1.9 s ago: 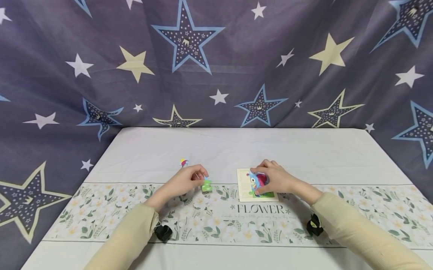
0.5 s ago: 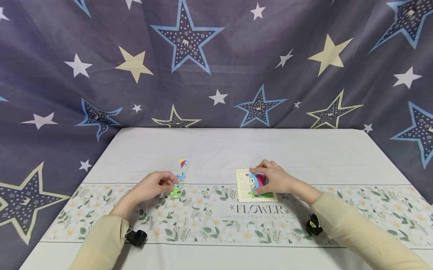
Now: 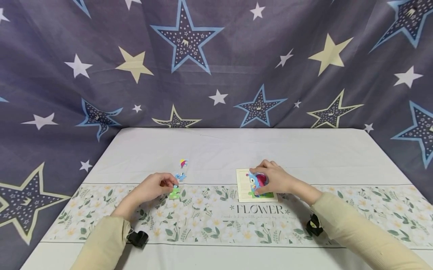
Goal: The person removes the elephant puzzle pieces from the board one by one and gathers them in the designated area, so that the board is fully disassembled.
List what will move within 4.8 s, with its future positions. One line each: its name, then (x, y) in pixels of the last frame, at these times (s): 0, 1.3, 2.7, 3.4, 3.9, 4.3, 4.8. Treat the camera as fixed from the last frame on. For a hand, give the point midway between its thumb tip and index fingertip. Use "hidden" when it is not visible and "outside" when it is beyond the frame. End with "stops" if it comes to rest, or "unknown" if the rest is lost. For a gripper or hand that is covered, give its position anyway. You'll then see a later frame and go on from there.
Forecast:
left hand: (172, 186) (188, 182) (240, 174) (244, 176) stops

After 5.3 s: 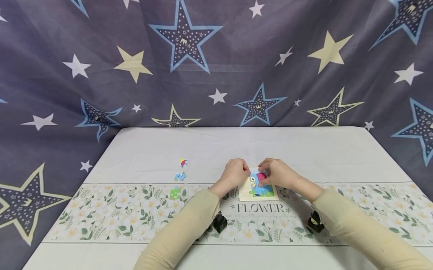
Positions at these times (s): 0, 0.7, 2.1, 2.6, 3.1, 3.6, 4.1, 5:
pale blue elephant head-top puzzle piece: (256, 172) (255, 172) (236, 170) (227, 167) (218, 164) (212, 162) (206, 158) (201, 162)
left hand: (245, 171) (245, 169) (227, 165) (218, 163) (210, 160) (204, 157) (197, 154) (193, 158)

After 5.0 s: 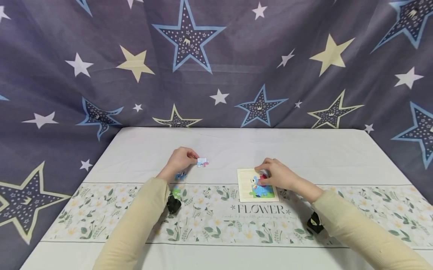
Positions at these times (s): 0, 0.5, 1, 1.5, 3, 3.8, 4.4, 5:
left hand: (194, 159) (194, 159) (194, 159) (196, 156) (247, 177) (248, 181) (249, 179) (250, 176)

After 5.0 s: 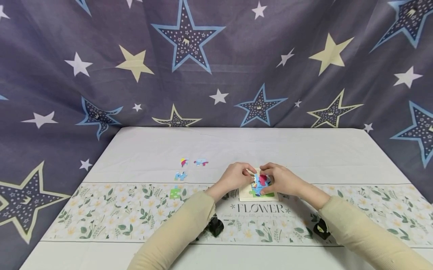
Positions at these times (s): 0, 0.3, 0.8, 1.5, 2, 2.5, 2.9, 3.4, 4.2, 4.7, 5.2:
elephant eye puzzle piece: (256, 180) (257, 178) (250, 178) (238, 175) (218, 171) (203, 171) (198, 173) stops
left hand: (250, 176) (250, 174) (243, 172) (231, 168) (213, 164) (198, 165) (192, 166) (194, 168) (193, 169) (194, 168) (207, 169)

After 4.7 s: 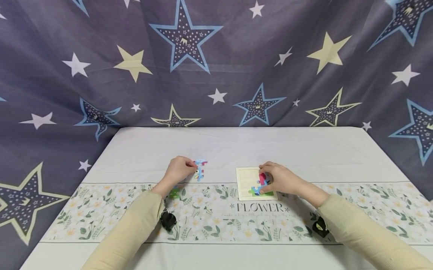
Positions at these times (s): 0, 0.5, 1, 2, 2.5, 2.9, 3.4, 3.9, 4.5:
blue and green elephant legs puzzle piece: (256, 191) (256, 191) (256, 191) (256, 191) (260, 190) (260, 190) (260, 190) (258, 189) (245, 188)
left hand: (193, 168) (206, 169) (238, 180) (253, 189) (253, 189) (253, 188) (253, 187) (251, 185) (239, 181)

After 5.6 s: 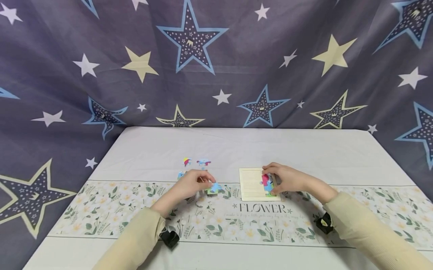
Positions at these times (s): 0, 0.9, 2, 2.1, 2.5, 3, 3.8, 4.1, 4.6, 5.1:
blue and green elephant legs puzzle piece: (214, 189) (202, 190) stops
left hand: (210, 183) (197, 184) (204, 181) (209, 181) (230, 182) (245, 181) (257, 176) stops

